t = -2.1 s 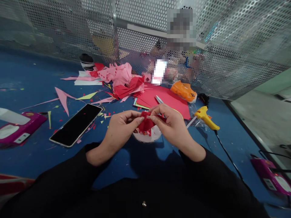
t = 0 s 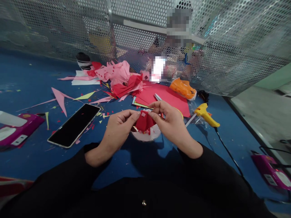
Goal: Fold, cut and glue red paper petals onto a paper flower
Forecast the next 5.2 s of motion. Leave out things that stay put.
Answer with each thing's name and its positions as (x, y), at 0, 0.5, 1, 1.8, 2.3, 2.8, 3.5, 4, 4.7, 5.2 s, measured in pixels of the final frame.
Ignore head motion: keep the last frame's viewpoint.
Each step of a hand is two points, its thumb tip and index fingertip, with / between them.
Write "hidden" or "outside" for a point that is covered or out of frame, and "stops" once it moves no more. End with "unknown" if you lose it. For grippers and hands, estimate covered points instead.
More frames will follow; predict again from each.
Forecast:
left hand: (144, 112)/(144, 118) (145, 116)/(142, 121) (145, 113)/(143, 120) (142, 114)/(141, 113) (124, 103)/(128, 119) (143, 114)/(141, 113) (125, 102)/(121, 122) (123, 101)/(121, 113) (140, 112)/(139, 114) (129, 103)/(132, 115)
right hand: (151, 112)/(149, 109) (149, 116)/(146, 113) (151, 115)/(148, 112) (149, 116)/(145, 114) (150, 115)/(147, 113) (150, 115)/(147, 114) (151, 114)/(149, 111) (154, 112)/(152, 110) (150, 115)/(145, 114) (151, 114)/(148, 113)

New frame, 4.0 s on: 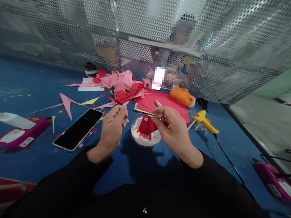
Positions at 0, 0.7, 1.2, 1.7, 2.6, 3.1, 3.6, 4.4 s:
red paper cutout with pink squares: (148, 125) (144, 130) (145, 128) (159, 121) (158, 119) (160, 120) (158, 120) (160, 122)
yellow hot glue gun: (205, 122) (205, 122) (205, 122) (205, 122) (203, 117) (204, 125) (206, 141) (170, 149)
left hand: (127, 107)/(125, 118) (143, 117)/(141, 119) (132, 109)/(135, 120) (146, 119)/(144, 121) (144, 118)/(142, 119) (144, 118)/(142, 118) (146, 121)/(145, 121) (148, 125)/(149, 124)
right hand: (156, 117)/(153, 115) (151, 121)/(147, 120) (153, 119)/(149, 119) (173, 103)/(172, 99) (206, 121)/(208, 121) unknown

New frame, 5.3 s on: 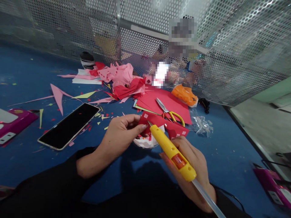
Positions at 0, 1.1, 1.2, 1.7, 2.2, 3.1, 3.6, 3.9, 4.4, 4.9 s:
red paper cutout with pink squares: (163, 122) (163, 123) (163, 123) (163, 122) (163, 123) (163, 123) (162, 122) (162, 121) (159, 117) (156, 112)
yellow hot glue gun: (172, 153) (173, 153) (173, 153) (174, 153) (174, 153) (174, 153) (176, 152) (180, 153) (182, 151) (223, 113)
left hand: (150, 125)/(150, 125) (150, 126)/(150, 125) (150, 125)/(150, 125) (149, 126)/(151, 125) (149, 126)/(151, 126) (149, 125)/(149, 124) (149, 124)/(149, 122) (149, 124)/(150, 122) (147, 120)/(146, 118) (144, 116)/(140, 114)
right hand: (163, 150)/(168, 152) (164, 150)/(168, 152) (164, 150)/(168, 152) (162, 149)/(168, 153) (164, 149)/(169, 153) (163, 150)/(169, 154) (165, 150)/(170, 153) (167, 152)/(172, 157) (168, 153)/(171, 154) (211, 115)/(210, 115)

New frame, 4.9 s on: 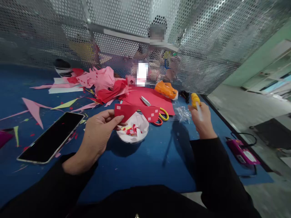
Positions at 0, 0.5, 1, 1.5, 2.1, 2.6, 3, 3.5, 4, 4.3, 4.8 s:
red paper cutout with pink squares: (137, 110) (136, 110) (123, 97) (124, 100) (126, 102) (126, 102) (127, 105) (136, 116) (138, 119) (139, 113) (136, 112)
yellow hot glue gun: (196, 101) (185, 108) (186, 112) stops
left hand: (126, 115)/(123, 114) (124, 115)/(122, 113) (111, 106)/(107, 105) (113, 108)/(111, 108) (115, 110)/(114, 109) (115, 110)/(114, 109) (116, 110)/(115, 109) (131, 122)/(131, 119) (132, 123)/(133, 121) (131, 123)/(123, 119) (131, 123)/(132, 121)
right hand: (187, 104)/(188, 105) (186, 113)/(186, 112) (147, 125)/(141, 124) (132, 133)/(136, 134) (134, 132)/(137, 136) (136, 127)/(134, 131) (130, 127)/(132, 132) (140, 114)/(140, 118) (138, 118)/(139, 122) (142, 113)/(142, 116) (141, 112)/(139, 114)

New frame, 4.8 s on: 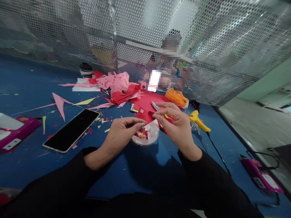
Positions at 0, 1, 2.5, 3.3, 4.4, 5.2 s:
red paper cutout with pink squares: (151, 114) (149, 114) (148, 122) (145, 123) (146, 126) (145, 126)
left hand: (145, 124)/(146, 123) (147, 123)/(146, 125) (147, 122)/(142, 120) (148, 122)/(146, 124) (148, 122)/(144, 127) (147, 123)/(142, 130)
right hand: (156, 115)/(154, 117) (148, 120)/(146, 122) (151, 120)/(153, 124) (149, 120)/(150, 125) (150, 121)/(150, 116) (150, 121)/(148, 117)

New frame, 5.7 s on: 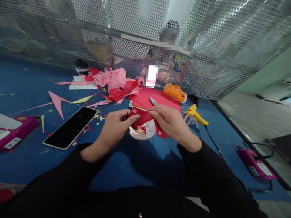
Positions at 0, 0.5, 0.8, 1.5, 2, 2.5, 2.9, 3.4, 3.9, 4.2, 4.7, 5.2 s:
red paper cutout with pink squares: (146, 117) (142, 107) (137, 102) (130, 96) (146, 109) (150, 116) (166, 102) (166, 105) (175, 99) (172, 101) (162, 104) (152, 109)
left hand: (142, 115)/(138, 122) (130, 104)/(129, 108) (127, 101)/(124, 105) (119, 97)/(118, 101) (133, 106)/(130, 111) (146, 119)/(142, 124) (118, 98)/(117, 113) (156, 117)/(149, 96) (108, 72)/(104, 98) (121, 106)/(125, 98) (144, 115)/(142, 97) (144, 112)/(141, 119)

